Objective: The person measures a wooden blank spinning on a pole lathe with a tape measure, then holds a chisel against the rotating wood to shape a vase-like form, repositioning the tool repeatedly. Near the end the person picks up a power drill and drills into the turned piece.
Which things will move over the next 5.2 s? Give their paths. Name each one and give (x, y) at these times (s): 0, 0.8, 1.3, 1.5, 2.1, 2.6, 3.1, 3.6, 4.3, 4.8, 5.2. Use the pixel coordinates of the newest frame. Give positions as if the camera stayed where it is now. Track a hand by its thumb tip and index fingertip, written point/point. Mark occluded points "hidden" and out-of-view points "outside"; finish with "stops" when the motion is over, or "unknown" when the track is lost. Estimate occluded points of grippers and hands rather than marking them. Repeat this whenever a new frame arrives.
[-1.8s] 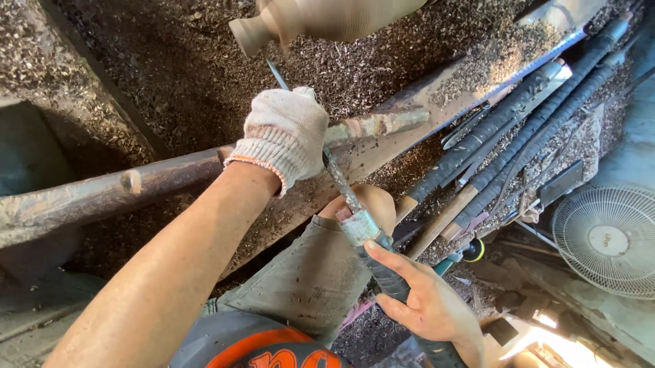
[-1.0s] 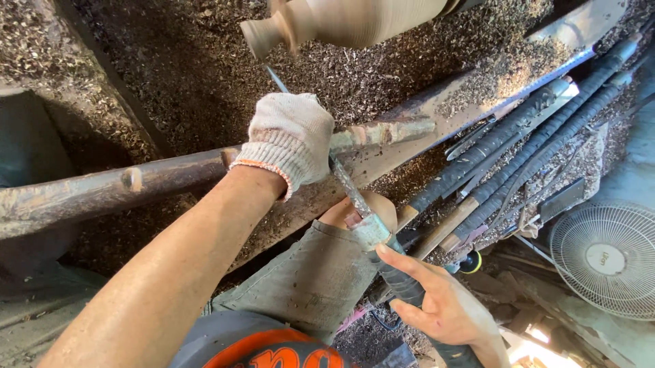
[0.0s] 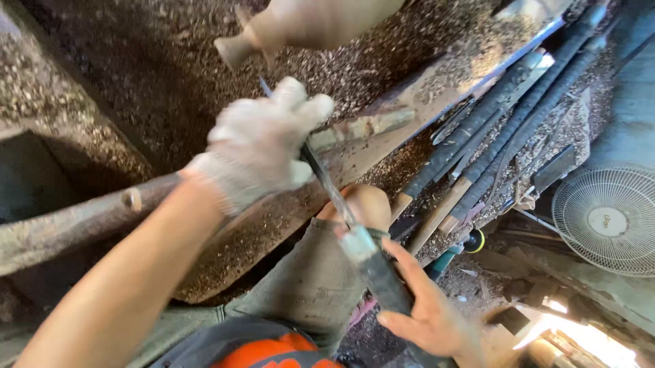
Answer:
long turning chisel with black wrapped handle: (354, 233) (345, 236) (334, 224) (335, 223) (342, 225) (331, 224) (337, 226) (344, 224) (335, 229) (336, 231) (340, 228)
left hand: (300, 156)/(297, 110) (281, 154)/(309, 115) (300, 158)/(310, 133) (299, 160)/(301, 138) (301, 166)/(300, 143) (301, 162)/(302, 139) (298, 164)/(299, 139) (301, 169)/(290, 137) (300, 162)/(303, 141) (304, 164)/(304, 141) (299, 166)/(299, 143)
right hand: (385, 320)/(387, 253) (365, 336)/(369, 257) (341, 322)/(360, 252) (344, 322)/(362, 251) (359, 319)/(371, 249) (340, 323)/(358, 251) (348, 324)/(364, 253) (367, 318)/(375, 246) (339, 332)/(358, 259) (341, 331)/(360, 262) (353, 326)/(366, 256)

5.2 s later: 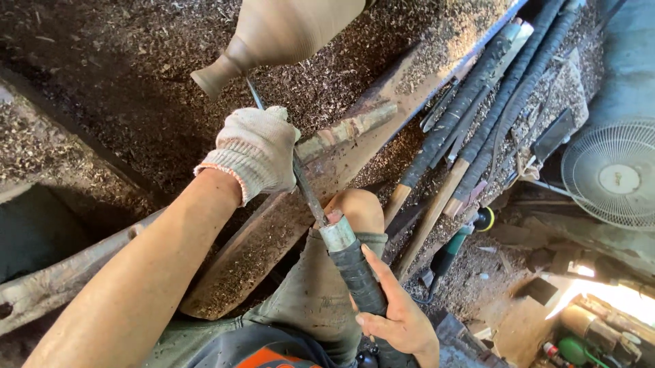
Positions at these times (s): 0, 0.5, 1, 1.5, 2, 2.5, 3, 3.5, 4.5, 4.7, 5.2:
long turning chisel with black wrapped handle: (333, 229) (337, 223) (322, 231) (316, 235) (321, 232) (331, 228) (338, 224) (326, 231) (326, 233) (331, 230) (340, 225)
right hand: (358, 321)/(365, 251) (377, 311)/(372, 237) (346, 328)/(354, 254) (330, 335)/(348, 262) (339, 329)/(353, 257) (358, 320)/(364, 250) (375, 313)/(373, 243) (352, 327)/(361, 255) (350, 329)/(362, 258) (359, 325)/(366, 253) (378, 314)/(377, 245)

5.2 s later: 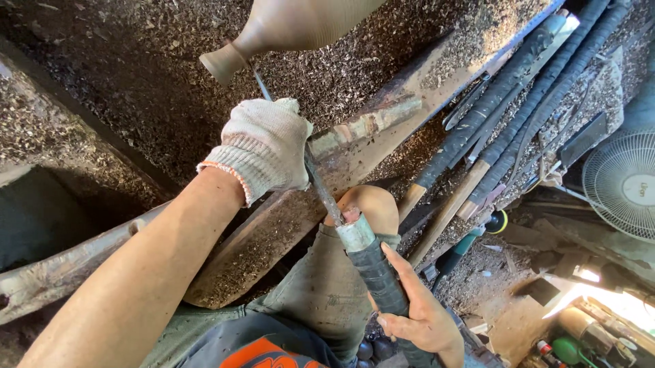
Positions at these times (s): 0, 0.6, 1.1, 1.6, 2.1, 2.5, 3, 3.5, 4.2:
long turning chisel with black wrapped handle: (349, 227) (350, 228) (341, 239) (374, 274) (393, 247) (387, 225) (385, 217) stops
left hand: (296, 178)/(290, 147) (298, 178)/(292, 149) (298, 182)/(292, 152) (230, 120)/(180, 38) (250, 114)/(211, 79) (286, 140)/(295, 113) (293, 147)/(287, 117) stops
right hand: (381, 321)/(384, 249) (381, 325)/(383, 249) (360, 340)/(374, 264) outside/(410, 299) (451, 316)/(435, 274) (451, 293)/(443, 235) (455, 295)/(436, 247) (448, 289)/(425, 243) (444, 300)/(426, 248)

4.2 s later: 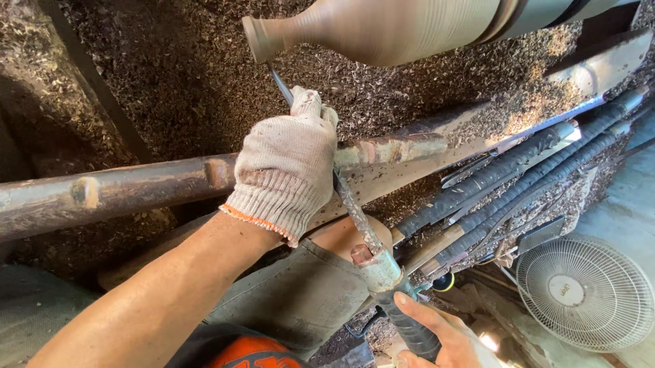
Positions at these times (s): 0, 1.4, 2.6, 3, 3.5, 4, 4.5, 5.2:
long turning chisel with black wrapped handle: (376, 259) (342, 270) (366, 257) (355, 262) (345, 272) (330, 279) (334, 297) (370, 264)
left hand: (314, 151)/(318, 113) (337, 115)/(318, 104) (313, 136)/(306, 114) (320, 125)/(311, 113) (325, 117)/(319, 120) (340, 124)/(329, 127) (278, 67)/(260, 10) (312, 152)/(318, 119)
right hand: (404, 358)/(401, 298) outside/(359, 314) (387, 352)/(384, 301) (368, 362)/(371, 309) outside/(361, 319) outside/(340, 331) outside/(367, 325) (404, 359)/(414, 290)

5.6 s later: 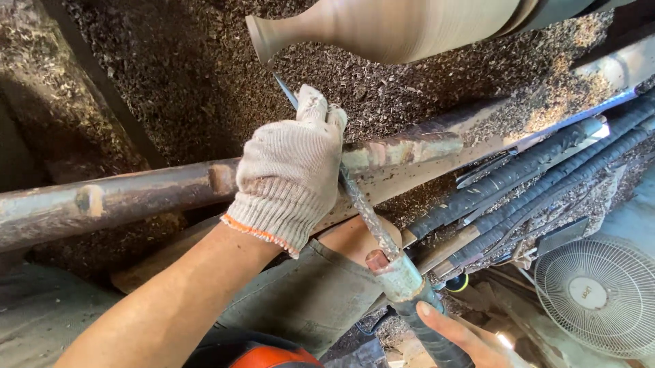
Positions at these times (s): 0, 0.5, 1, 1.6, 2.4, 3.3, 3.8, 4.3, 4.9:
long turning chisel with black wrapped handle: (394, 266) (396, 261) (395, 261) (389, 264) (375, 269) (360, 280) (349, 283) (347, 279) (384, 265)
left hand: (325, 157)/(330, 122) (325, 161)/(327, 127) (330, 156)/(329, 130) (329, 158)/(334, 125) (347, 120)/(329, 107) (353, 120)/(338, 109) (355, 120)/(342, 122) (360, 133)/(358, 124) (328, 135)/(318, 123)
right hand: (442, 363)/(432, 312) (442, 361)/(432, 303) (439, 361)/(432, 305) (444, 342)/(418, 319) outside/(397, 313) outside/(379, 327) outside/(369, 334) outside/(365, 337) outside/(415, 313)

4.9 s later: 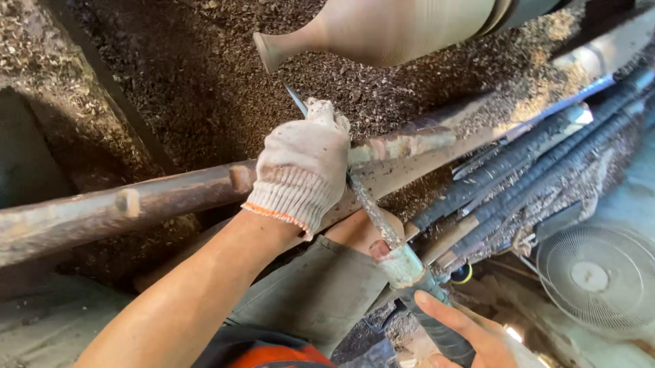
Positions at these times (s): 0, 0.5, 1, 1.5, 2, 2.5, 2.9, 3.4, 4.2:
long turning chisel with black wrapped handle: (396, 255) (402, 244) (401, 245) (401, 243) (401, 242) (397, 243) stops
left hand: (333, 131)/(322, 122) (330, 155)/(315, 130) (326, 151)/(317, 128) (327, 149)/(319, 128) (329, 158)/(321, 136) (327, 154)/(321, 126) (326, 152)/(320, 128) (328, 148)/(319, 123) (328, 149)/(319, 121)
right hand: (437, 356)/(429, 300) (454, 331)/(435, 284) (451, 333)/(435, 287) (446, 331)/(434, 284) (447, 329)/(433, 282) (439, 333)/(429, 284) (434, 338)/(425, 285) (437, 331)/(428, 284) (433, 332)/(426, 285)

